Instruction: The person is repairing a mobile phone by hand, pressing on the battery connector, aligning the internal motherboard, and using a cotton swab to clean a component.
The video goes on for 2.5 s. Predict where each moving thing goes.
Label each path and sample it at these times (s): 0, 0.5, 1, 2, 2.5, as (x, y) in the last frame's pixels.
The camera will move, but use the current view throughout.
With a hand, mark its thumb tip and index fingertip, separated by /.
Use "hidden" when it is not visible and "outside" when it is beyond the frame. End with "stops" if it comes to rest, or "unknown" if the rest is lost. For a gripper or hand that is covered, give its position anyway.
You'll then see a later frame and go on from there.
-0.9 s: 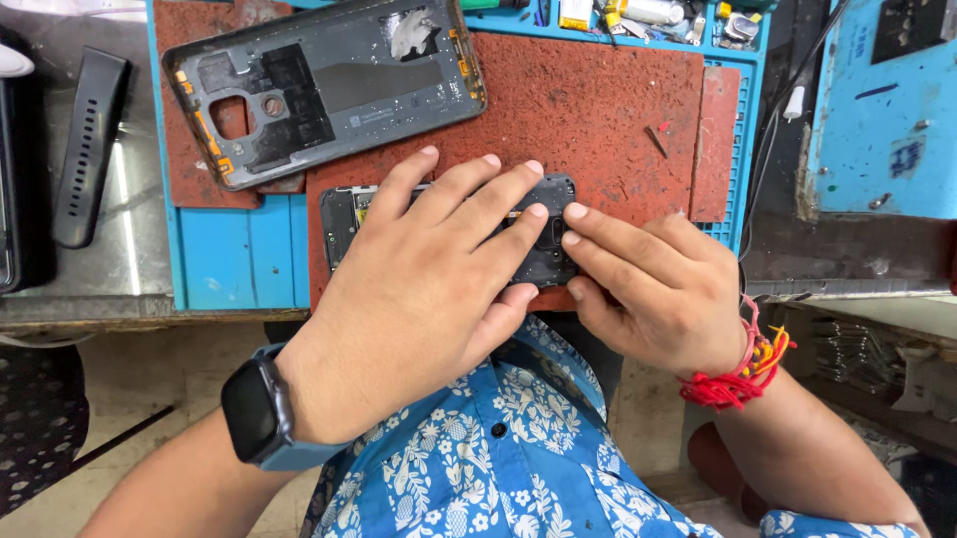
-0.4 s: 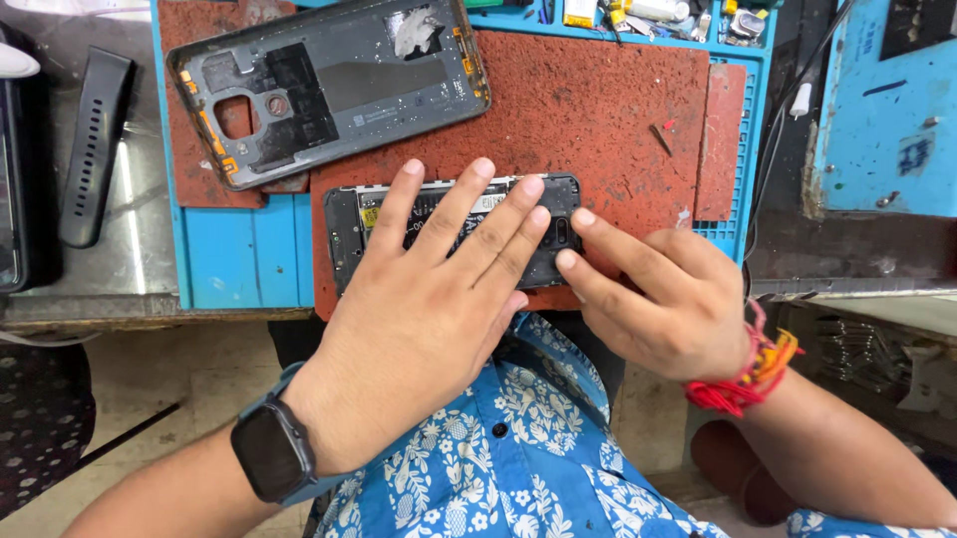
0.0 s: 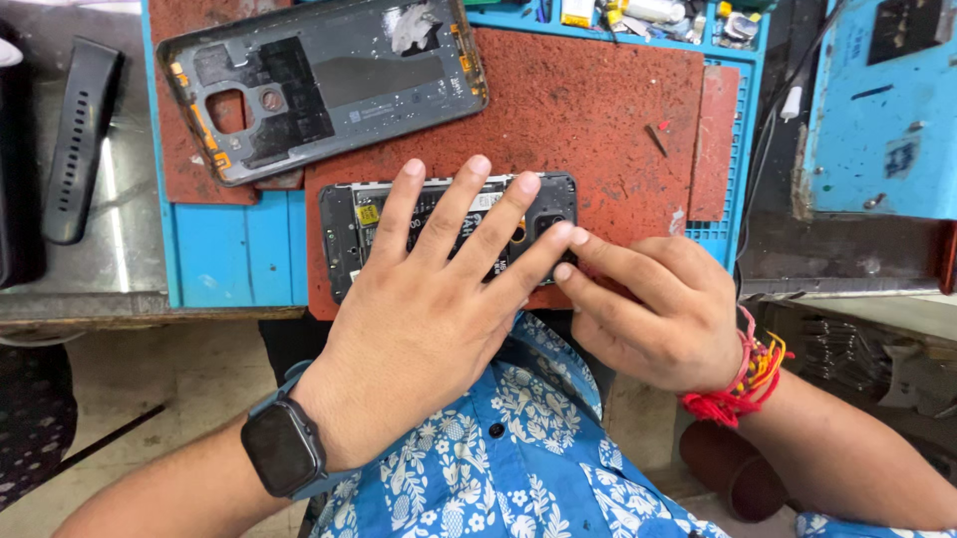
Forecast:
left hand: (516, 309)/(559, 226) (528, 310)/(557, 221) (531, 320)/(560, 224) (519, 308)/(569, 223) (547, 337)/(580, 233)
right hand: (595, 293)/(568, 271) (585, 287)/(571, 268) (581, 265)/(557, 178) (745, 193)/(729, 138) (740, 163)/(785, 80)

